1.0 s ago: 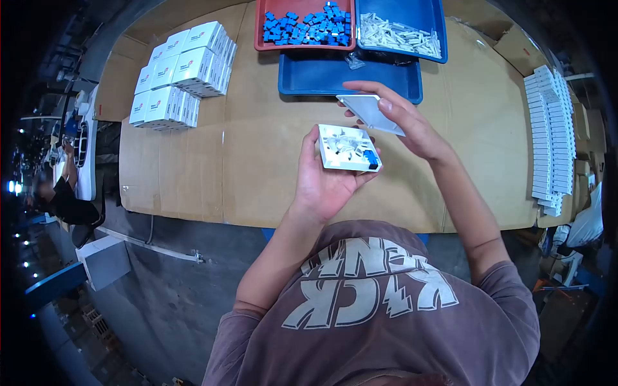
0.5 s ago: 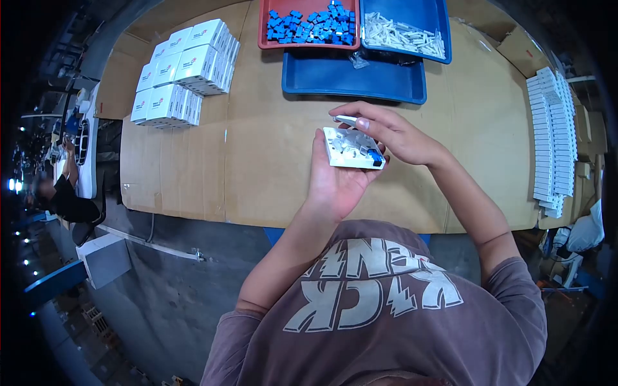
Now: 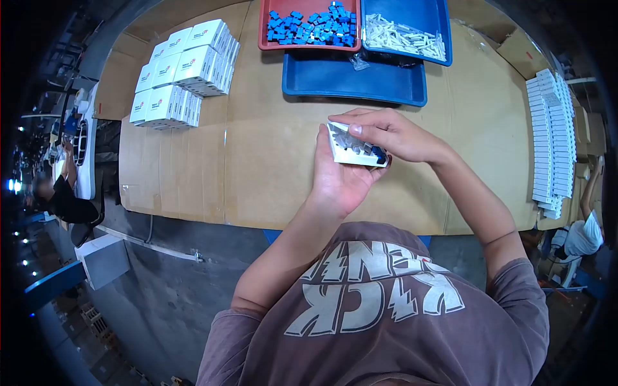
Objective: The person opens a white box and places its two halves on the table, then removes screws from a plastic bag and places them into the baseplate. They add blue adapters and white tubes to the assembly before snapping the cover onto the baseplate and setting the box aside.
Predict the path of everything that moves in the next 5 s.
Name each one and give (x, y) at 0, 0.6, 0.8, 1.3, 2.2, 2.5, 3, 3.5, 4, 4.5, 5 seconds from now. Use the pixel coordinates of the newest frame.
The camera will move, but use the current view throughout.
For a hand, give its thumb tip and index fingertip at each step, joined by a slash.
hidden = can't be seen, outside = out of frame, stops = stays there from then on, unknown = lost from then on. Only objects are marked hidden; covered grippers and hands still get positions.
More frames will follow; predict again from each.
white plastic baseplate with blue adapter: (356, 148) (358, 147) (360, 150) (345, 149) (362, 143) (336, 131) (373, 143) (374, 152) stops
white plastic cover with logo: (355, 130) (355, 131) (356, 135) (347, 142) (363, 154) (340, 135) (374, 156) (375, 165) stops
left hand: (325, 124)/(360, 117) (336, 124)/(363, 121) (337, 124)/(364, 122) (310, 123)/(346, 113) (362, 159)/(358, 135) (319, 142)/(326, 124) (370, 166)/(357, 130) (368, 173)/(359, 141) (364, 172)/(356, 143) (365, 174)/(357, 142) (366, 174)/(361, 148)
right hand: (351, 132)/(333, 126) (345, 127)/(347, 143) (343, 129)/(342, 141) (347, 168)/(325, 123) (384, 141)/(375, 127) (363, 151)/(363, 124) (374, 159)/(377, 123) (383, 175)/(382, 141) (379, 176)/(381, 142) (379, 173)/(382, 141) (382, 175)/(383, 147)

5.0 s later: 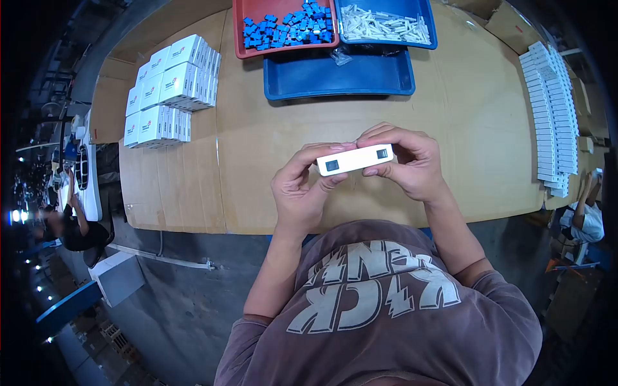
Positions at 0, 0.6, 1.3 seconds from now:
white plastic baseplate with blue adapter: (354, 157) (349, 151) (426, 127)
white plastic cover with logo: (355, 166) (356, 156) (427, 128)
left hand: (347, 176)/(338, 150) (328, 156)/(365, 157) (384, 178)/(383, 153)
right hand: (365, 175)/(362, 147) (372, 142)/(363, 112) (428, 127)/(422, 124)

